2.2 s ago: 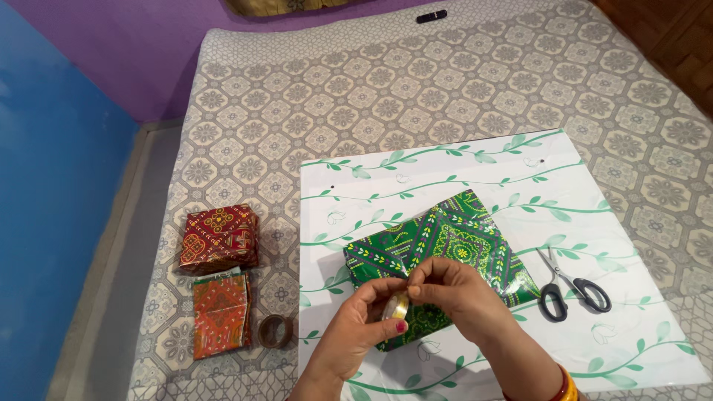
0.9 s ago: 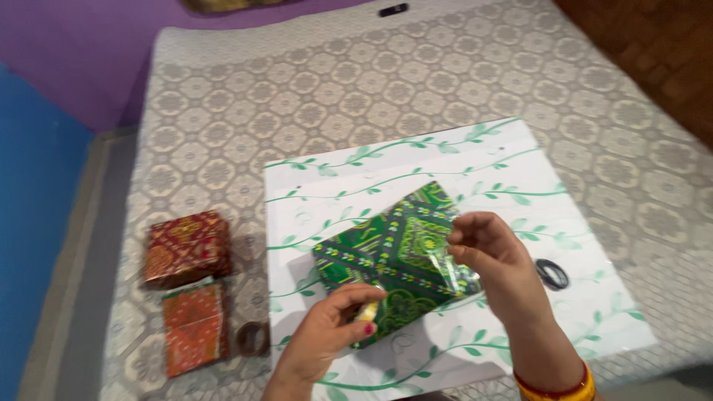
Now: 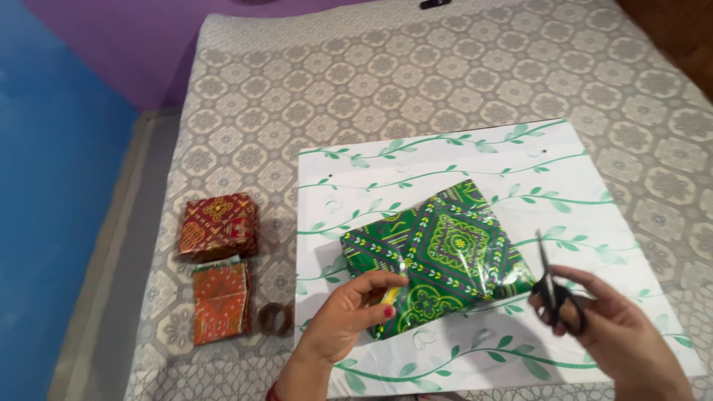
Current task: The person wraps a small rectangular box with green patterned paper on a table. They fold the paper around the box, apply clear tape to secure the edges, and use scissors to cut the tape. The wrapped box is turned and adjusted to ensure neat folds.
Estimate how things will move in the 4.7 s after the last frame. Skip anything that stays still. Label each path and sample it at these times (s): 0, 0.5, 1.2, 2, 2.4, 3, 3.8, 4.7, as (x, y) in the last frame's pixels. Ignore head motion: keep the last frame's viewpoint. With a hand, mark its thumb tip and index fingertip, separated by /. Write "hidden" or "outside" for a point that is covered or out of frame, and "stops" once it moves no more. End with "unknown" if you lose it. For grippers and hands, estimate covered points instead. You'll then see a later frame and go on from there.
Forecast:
black-handled scissors: (553, 292) (465, 323) (418, 260) (426, 262) (431, 262) (452, 332) (446, 323) (443, 319)
right hand: (564, 307)/(549, 274) (461, 339)/(453, 296) (413, 279)/(406, 249) (416, 271)/(413, 241) (426, 264)/(419, 233) (446, 356)/(445, 318) (445, 340)/(441, 314) (442, 337)/(437, 307)

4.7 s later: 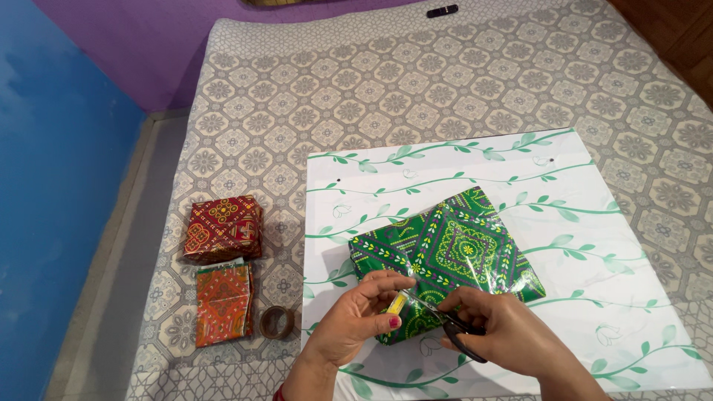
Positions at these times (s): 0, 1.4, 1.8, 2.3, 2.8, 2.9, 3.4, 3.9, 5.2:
small clear tape roll: (396, 305) (396, 308) (393, 315) (395, 311) (395, 311) (395, 313) (389, 305) (379, 300) (329, 234)
black-handled scissors: (449, 323) (563, 290) (570, 292) stops
left hand: (398, 324)/(408, 284) (399, 325)/(403, 280) (394, 330)/(399, 289) (394, 326)/(400, 288) (393, 329)/(398, 294) (393, 329)/(396, 290) (388, 315)/(383, 262) (370, 297)/(371, 255) (364, 296)/(360, 273)
right hand: (446, 341)/(442, 312) (555, 290)/(565, 279) (428, 289)/(423, 277) (420, 290)/(413, 287) (428, 282)/(428, 278) (439, 277)/(443, 271) (438, 316)/(430, 301) (435, 310)/(420, 295) (427, 297)/(405, 270)

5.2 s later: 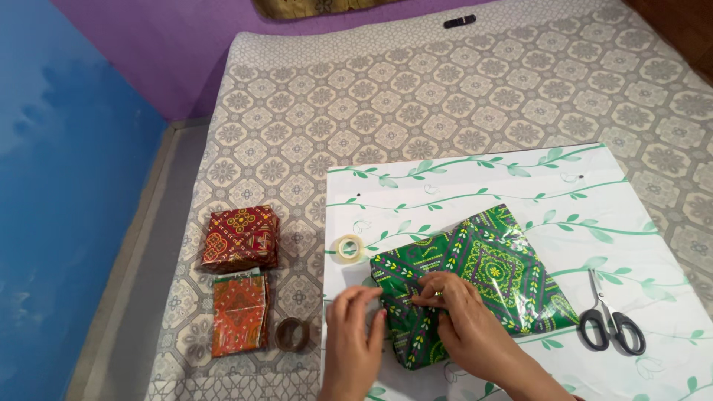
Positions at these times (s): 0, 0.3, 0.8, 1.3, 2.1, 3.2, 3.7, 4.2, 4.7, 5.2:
left hand: (384, 316)/(380, 292) (402, 341)/(394, 303) (403, 348)/(400, 306) (397, 351)/(400, 314) (395, 347)/(399, 309) (399, 346)/(406, 313) (412, 346)/(395, 301) (429, 343)/(400, 288) (367, 288)/(351, 260) (386, 263)/(384, 269)
right hand: (449, 320)/(428, 291) (450, 315)/(429, 281) (457, 315)/(441, 308) (436, 304)/(434, 305) (419, 303)/(433, 303) (422, 294)/(446, 271) (553, 314)/(573, 297) (485, 387)/(486, 345) (507, 380)/(479, 359) (515, 352)/(485, 336)

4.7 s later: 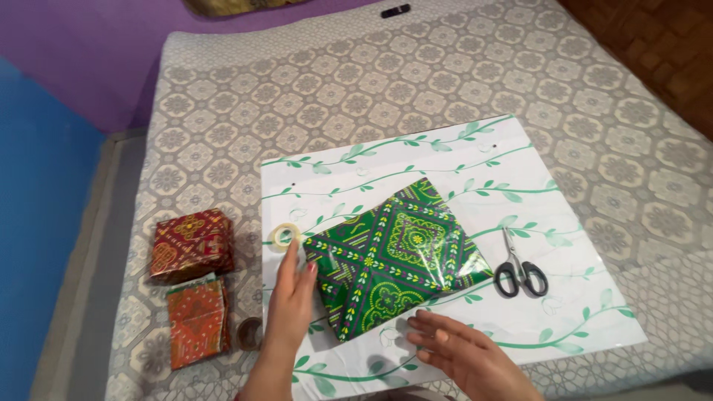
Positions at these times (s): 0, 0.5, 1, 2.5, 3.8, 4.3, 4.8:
box wrapped in green patterned paper: (393, 256) (396, 259) (387, 263) (417, 294) (401, 256) (397, 247) (402, 255)
left hand: (310, 269)/(295, 245) (328, 244)/(329, 251) (339, 287)/(324, 253) (362, 339)/(333, 300) (375, 217)/(360, 204) (249, 290)/(253, 248) (351, 319)/(319, 274)
right hand: (445, 332)/(424, 320) (450, 306)/(427, 298) (447, 296)/(434, 275) (453, 311)/(472, 253) (448, 274)/(460, 234) (444, 274)/(467, 222) (444, 292)/(482, 252)

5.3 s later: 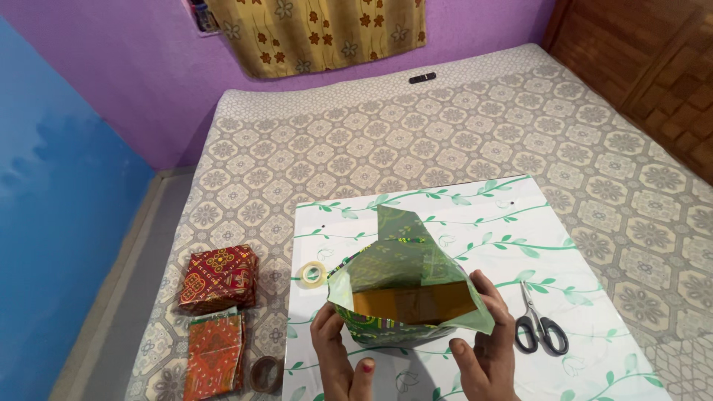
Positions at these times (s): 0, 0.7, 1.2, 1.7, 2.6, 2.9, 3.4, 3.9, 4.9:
box wrapped in green patterned paper: (410, 299) (406, 301) (411, 306) (414, 307) (415, 305) (413, 302) (412, 308) (418, 312) (428, 339)
left hand: (366, 349)/(342, 308) (371, 357)/(352, 313) (356, 346)/(344, 308) (359, 353)/(347, 314) (387, 251)/(380, 250) (383, 248)/(378, 245) (371, 221)/(369, 204) (348, 343)/(334, 311) (380, 381)/(354, 345)
right hand: (456, 334)/(481, 294) (451, 339)/(459, 300) (529, 308)/(490, 263) (414, 274)/(414, 184) (435, 241)/(424, 212) (498, 312)/(497, 245) (455, 336)/(450, 281) (454, 344)/(471, 282) (498, 330)/(487, 320)

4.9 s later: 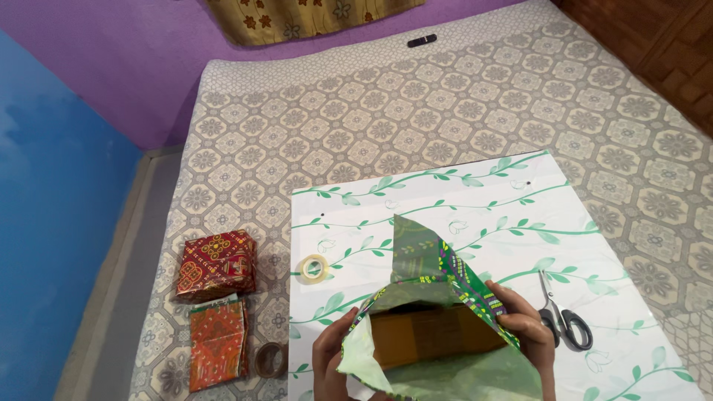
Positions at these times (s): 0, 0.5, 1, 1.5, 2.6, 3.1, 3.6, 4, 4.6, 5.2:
box wrapped in green patterned paper: (437, 329) (429, 325) (434, 319) (439, 328) (434, 313) (439, 306) (426, 307) (427, 312) (434, 321) (439, 323)
left hand: (389, 379)/(359, 341) (395, 383)/(368, 334) (368, 330)/(359, 262) (416, 253)/(418, 252) (330, 331)/(321, 333) (337, 319)/(346, 287) (380, 371)/(337, 307) (387, 362)/(347, 293) (378, 354)/(343, 312) (395, 361)/(363, 324)
right hand: (508, 314)/(496, 304) (467, 352)/(479, 318) (505, 282)/(477, 276) (489, 362)/(513, 290) (492, 347)/(509, 282) (495, 346)/(515, 283) (514, 315)/(508, 295) (487, 358)/(513, 312) (516, 329)/(519, 296) (519, 317)/(504, 299)

